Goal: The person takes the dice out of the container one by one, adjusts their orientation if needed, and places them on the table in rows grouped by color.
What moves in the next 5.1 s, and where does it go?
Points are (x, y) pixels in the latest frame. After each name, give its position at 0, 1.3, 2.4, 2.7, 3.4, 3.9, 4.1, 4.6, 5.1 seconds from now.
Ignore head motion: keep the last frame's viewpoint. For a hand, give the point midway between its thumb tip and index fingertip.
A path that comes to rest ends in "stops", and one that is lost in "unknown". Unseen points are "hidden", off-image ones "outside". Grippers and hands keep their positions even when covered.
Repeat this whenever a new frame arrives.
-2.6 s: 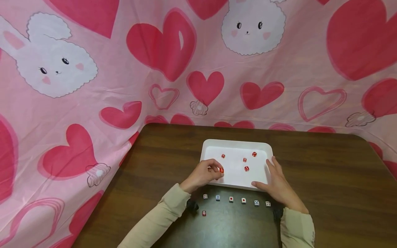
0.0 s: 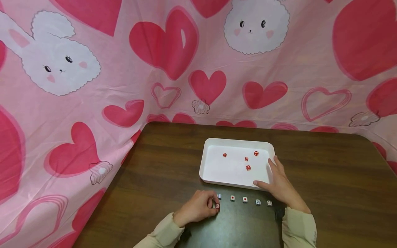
left hand: (218, 211) (218, 215) (219, 215) (219, 214) (213, 194) (208, 176) (206, 169) (205, 155) (211, 145)

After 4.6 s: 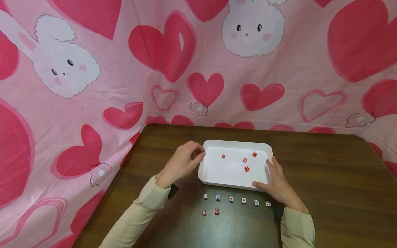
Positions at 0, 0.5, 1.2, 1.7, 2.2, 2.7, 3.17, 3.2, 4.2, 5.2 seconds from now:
left hand: (204, 156) (209, 146) (224, 140) (224, 147) (223, 156) (225, 157) (224, 161) stops

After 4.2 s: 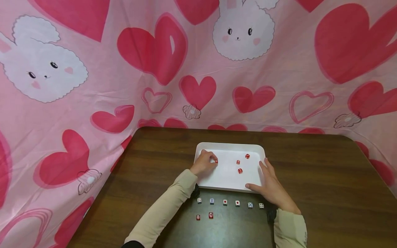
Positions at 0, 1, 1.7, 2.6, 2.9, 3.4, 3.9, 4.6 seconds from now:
red translucent die: (216, 162) (216, 162) (216, 160) (218, 158) (217, 157) (217, 158) (218, 161) (219, 170)
left hand: (217, 165) (217, 165) (217, 163) (218, 162) (218, 161) (218, 161) (219, 164) (220, 174)

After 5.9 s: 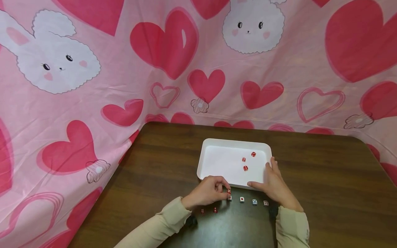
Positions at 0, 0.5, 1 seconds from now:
red translucent die: (229, 191) (229, 199) (229, 206)
left hand: (230, 196) (230, 206) (230, 212)

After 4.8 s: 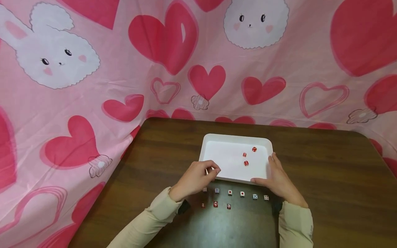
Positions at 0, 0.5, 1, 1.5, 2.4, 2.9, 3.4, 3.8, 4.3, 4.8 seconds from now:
left hand: (220, 174) (221, 152) (235, 139) (244, 135) (246, 153) (246, 158) (245, 164) stops

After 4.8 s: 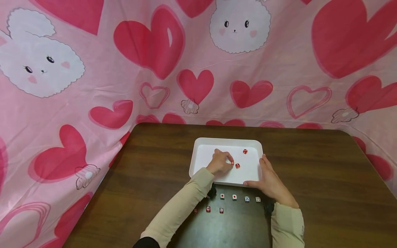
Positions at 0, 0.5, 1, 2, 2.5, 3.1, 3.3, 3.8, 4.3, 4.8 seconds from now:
red translucent die: (232, 163) (232, 163) (231, 160) (230, 156) (229, 159) (229, 164) (228, 166) (228, 172) (230, 182) (232, 192)
left hand: (233, 167) (232, 167) (232, 164) (232, 160) (232, 162) (231, 169) (231, 171) (230, 178) (232, 189) (233, 199)

